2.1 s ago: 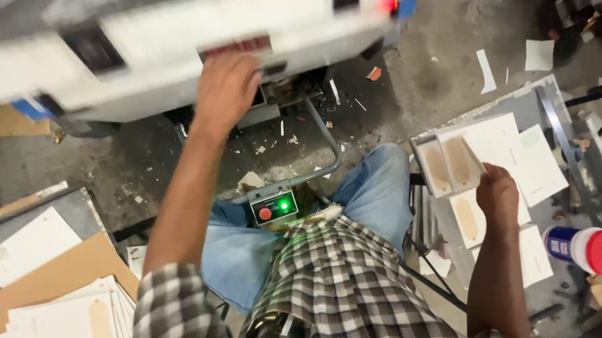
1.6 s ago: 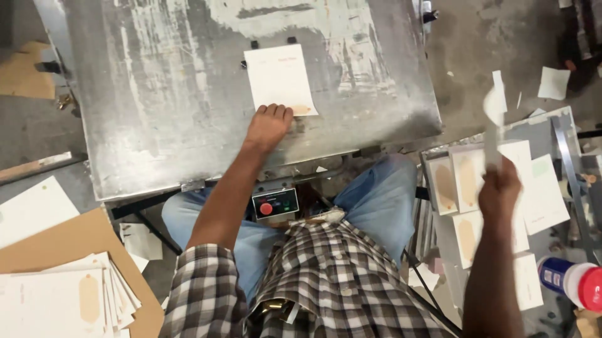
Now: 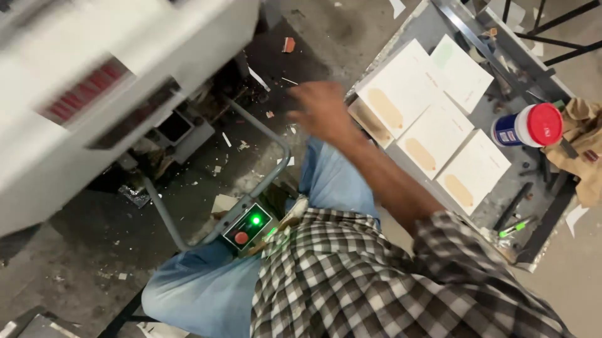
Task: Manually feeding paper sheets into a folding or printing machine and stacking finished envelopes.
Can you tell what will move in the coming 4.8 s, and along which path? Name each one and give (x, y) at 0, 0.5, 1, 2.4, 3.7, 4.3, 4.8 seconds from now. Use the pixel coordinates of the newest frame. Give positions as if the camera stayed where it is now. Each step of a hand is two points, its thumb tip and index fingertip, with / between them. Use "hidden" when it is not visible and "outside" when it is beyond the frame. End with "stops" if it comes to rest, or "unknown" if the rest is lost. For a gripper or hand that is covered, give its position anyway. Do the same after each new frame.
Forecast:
white printed paper sheet: (402, 87) (401, 76) (399, 77) (196, 123) hidden hidden hidden
right hand: (292, 117)/(292, 90) (384, 120)/(394, 92) (389, 122)/(391, 98) (223, 145)/(205, 142) (337, 115)/(344, 84) (384, 119)/(388, 92) (396, 114)/(391, 97)

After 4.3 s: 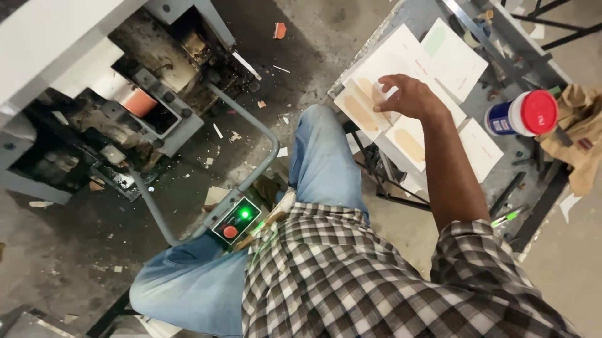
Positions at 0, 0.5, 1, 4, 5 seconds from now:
white printed paper sheet: hidden hidden (40, 87) hidden outside
white printed paper sheet: (395, 66) (394, 65) (391, 56) hidden (106, 134)
white printed paper sheet: hidden hidden (367, 88) (385, 67) (318, 37)
right hand: (377, 109)/(382, 81) (390, 104)/(385, 86) (397, 89)/(390, 79) (369, 113)/(372, 91) (351, 77)/(341, 66)

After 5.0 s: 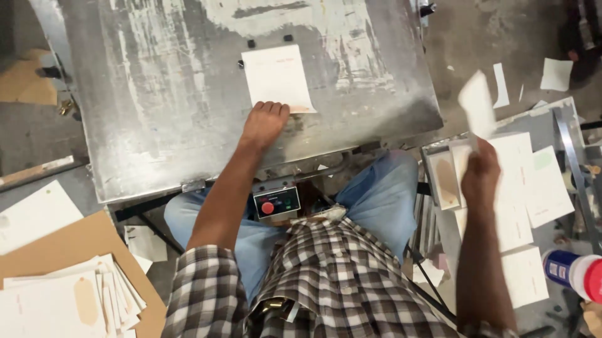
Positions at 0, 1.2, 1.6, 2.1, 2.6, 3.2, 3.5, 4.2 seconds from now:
white printed paper sheet: (277, 80) hidden hidden hidden hidden (57, 307) stops
white printed paper sheet: (478, 108) (287, 83) hidden hidden hidden (268, 4) (278, 73) (134, 157)
white printed paper sheet: (503, 167) (503, 167) (503, 167) (519, 158) (511, 156) (510, 157) (501, 114) (276, 84)
right hand: (477, 153)/(472, 140) (286, 104)/(290, 83) (413, 135)/(424, 120) (468, 188)/(487, 173) (468, 191)/(476, 176) (495, 183)/(493, 171) (491, 152)/(493, 143) (308, 118)/(293, 107)

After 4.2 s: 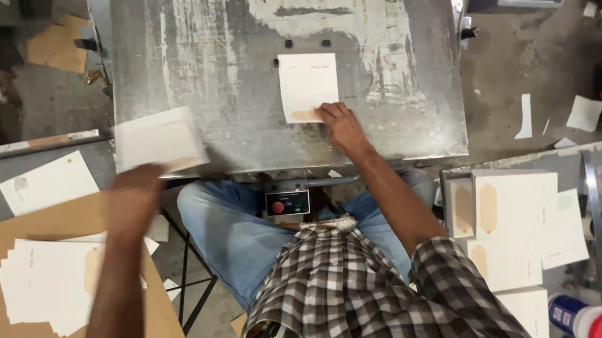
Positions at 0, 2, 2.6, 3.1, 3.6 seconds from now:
white printed paper sheet: (160, 141) hidden (67, 288) stops
white printed paper sheet: (309, 87) hidden hidden (309, 83) (165, 148)
white printed paper sheet: (510, 205) (544, 204) (531, 200) (525, 138) (311, 94)
right hand: (332, 124)/(319, 111) (487, 220)/(498, 207) (513, 219)/(509, 207) (511, 185)/(510, 170) (334, 129)/(322, 116)

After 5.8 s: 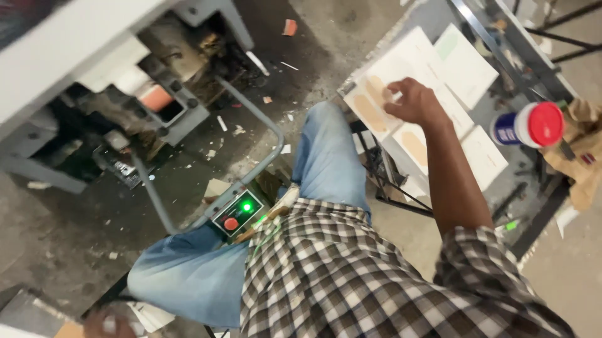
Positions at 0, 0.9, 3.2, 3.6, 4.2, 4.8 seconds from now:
white printed paper sheet: hidden (130, 118) hidden hidden outside outside
white printed paper sheet: (406, 66) (336, 33) hidden hidden (44, 71) (116, 141)
white printed paper sheet: hidden (409, 79) (407, 68) (407, 69) (402, 55) (221, 58)
left hand: (119, 298)/(109, 293) (179, 144)/(179, 139) unknown
right hand: (388, 107)/(389, 91) (372, 73)/(364, 58) (379, 112)/(389, 90) (381, 112)/(388, 91) (397, 86)/(396, 78) (275, 88)/(261, 77)

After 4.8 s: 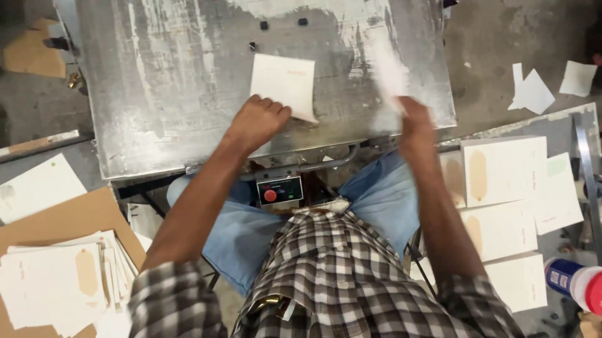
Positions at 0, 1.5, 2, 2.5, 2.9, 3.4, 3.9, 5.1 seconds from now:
white printed paper sheet: (283, 86) hidden hidden hidden (60, 276) (60, 276) (60, 276) hidden
white printed paper sheet: (386, 70) hidden hidden hidden hidden (292, 57) (167, 104) hidden
white printed paper sheet: (503, 171) (503, 171) (525, 160) (524, 160) (517, 156) (527, 139) (310, 79) hidden
right hand: (406, 116)/(400, 102) (427, 132)/(443, 115) (473, 186)/(495, 172) (480, 186)/(489, 173) (496, 178)/(493, 168) (513, 167)/(513, 157) (331, 115)/(318, 99) (417, 126)/(426, 109)

